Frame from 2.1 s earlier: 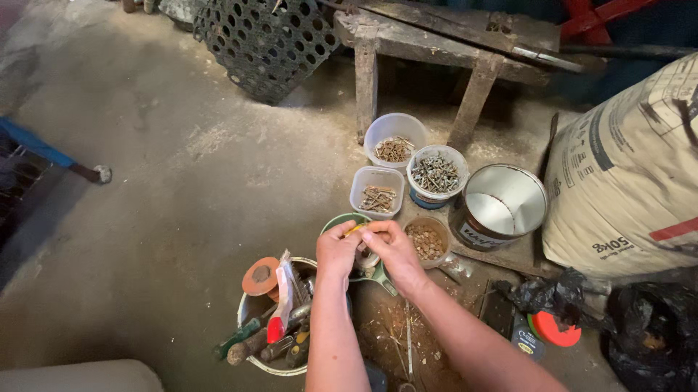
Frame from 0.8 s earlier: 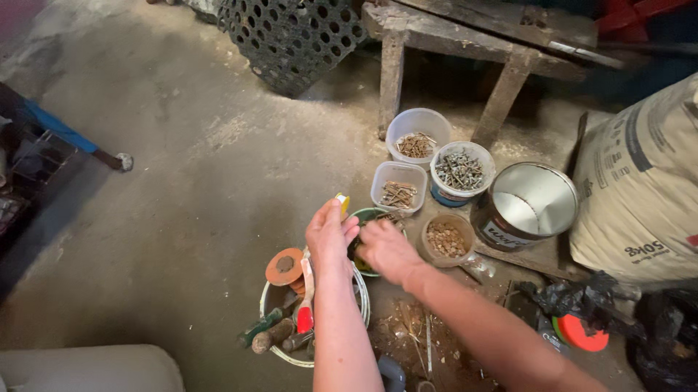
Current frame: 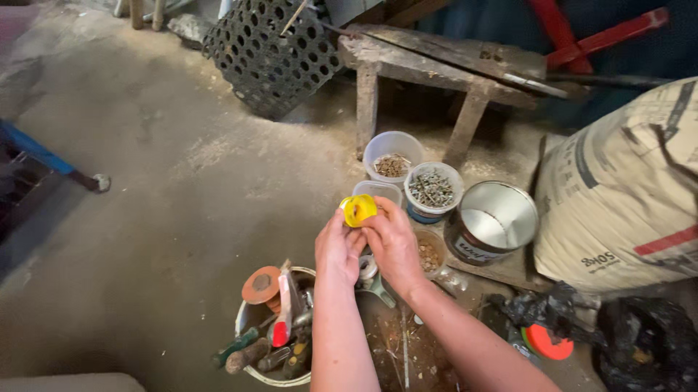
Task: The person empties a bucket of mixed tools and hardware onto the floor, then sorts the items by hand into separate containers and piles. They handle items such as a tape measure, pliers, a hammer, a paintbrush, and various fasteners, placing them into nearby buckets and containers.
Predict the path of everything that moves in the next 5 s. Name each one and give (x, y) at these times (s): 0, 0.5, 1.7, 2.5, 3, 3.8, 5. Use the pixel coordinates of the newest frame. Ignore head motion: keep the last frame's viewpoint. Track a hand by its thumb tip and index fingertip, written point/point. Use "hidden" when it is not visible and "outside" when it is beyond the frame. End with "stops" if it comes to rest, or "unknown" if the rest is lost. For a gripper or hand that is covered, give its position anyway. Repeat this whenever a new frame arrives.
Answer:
yellow spool of white thread tape: (348, 208) (364, 212) (396, 219) (397, 230) (398, 226) (414, 229) (362, 231)
yellow tape cover ring: (362, 210) (372, 210) (408, 221) (417, 224) (407, 226) (417, 229) (360, 233)
left hand: (337, 212)/(349, 207) (362, 212)/(365, 202) (387, 214)/(397, 203) (391, 227)/(388, 224) (386, 216)/(386, 219) (411, 227)/(408, 212) (358, 211)/(359, 218)
right hand: (365, 232)/(365, 222) (382, 215)/(391, 192) (420, 212)/(413, 203) (426, 215)/(421, 206) (420, 217)/(413, 203) (431, 217)/(419, 211) (370, 213)/(364, 224)

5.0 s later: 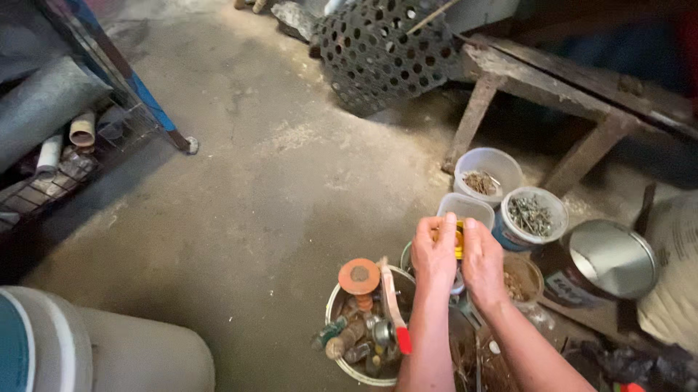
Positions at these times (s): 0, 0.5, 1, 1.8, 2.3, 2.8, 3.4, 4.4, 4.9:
yellow spool of white thread tape: (457, 238) (483, 252) (505, 270) (474, 267) (430, 259) (427, 260) (424, 261) (437, 277) (437, 277)
yellow tape cover ring: (459, 240) (484, 253) (506, 271) (474, 267) (430, 259) (427, 260) (424, 261) (437, 277) (437, 277)
left hand: (458, 217)/(453, 224) (474, 230)/(470, 238) (503, 240)/(494, 252) (441, 218)/(431, 213) (411, 209)/(407, 203) (410, 210)/(410, 205) (414, 214)/(414, 209) (504, 227)/(504, 223) (568, 261)/(558, 257)
right hand: (473, 221)/(459, 231) (498, 239)/(480, 240) (519, 243)/(497, 252) (480, 246)/(478, 247) (432, 255)/(432, 252) (430, 257)/(426, 252) (427, 254)/(427, 255) (520, 263)/(517, 265) (571, 281)/(562, 277)

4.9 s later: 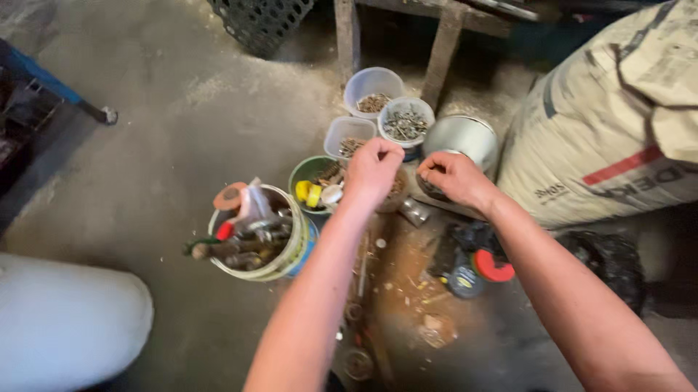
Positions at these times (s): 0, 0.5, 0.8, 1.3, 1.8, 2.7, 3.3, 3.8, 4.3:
thin metal rod: (363, 268) (363, 268) (363, 268) (363, 268) (368, 259) (410, 263) (340, 264) (259, 265) hidden
left hand: (397, 151)/(395, 151) (446, 200)/(440, 207) (449, 263)/(448, 267) (420, 270)/(419, 272) (357, 281)/(356, 279) (404, 291)/(406, 285) (261, 300)/(259, 291) (233, 293)/(229, 282) (292, 260)/(269, 250)
right hand: (425, 174)/(422, 174) (455, 177)/(447, 176) (445, 175)/(437, 174) (411, 198)/(403, 195) (419, 220)/(412, 219) (413, 212)/(412, 226) (419, 213)/(414, 217) (415, 238)/(410, 241) (398, 275)/(397, 276)

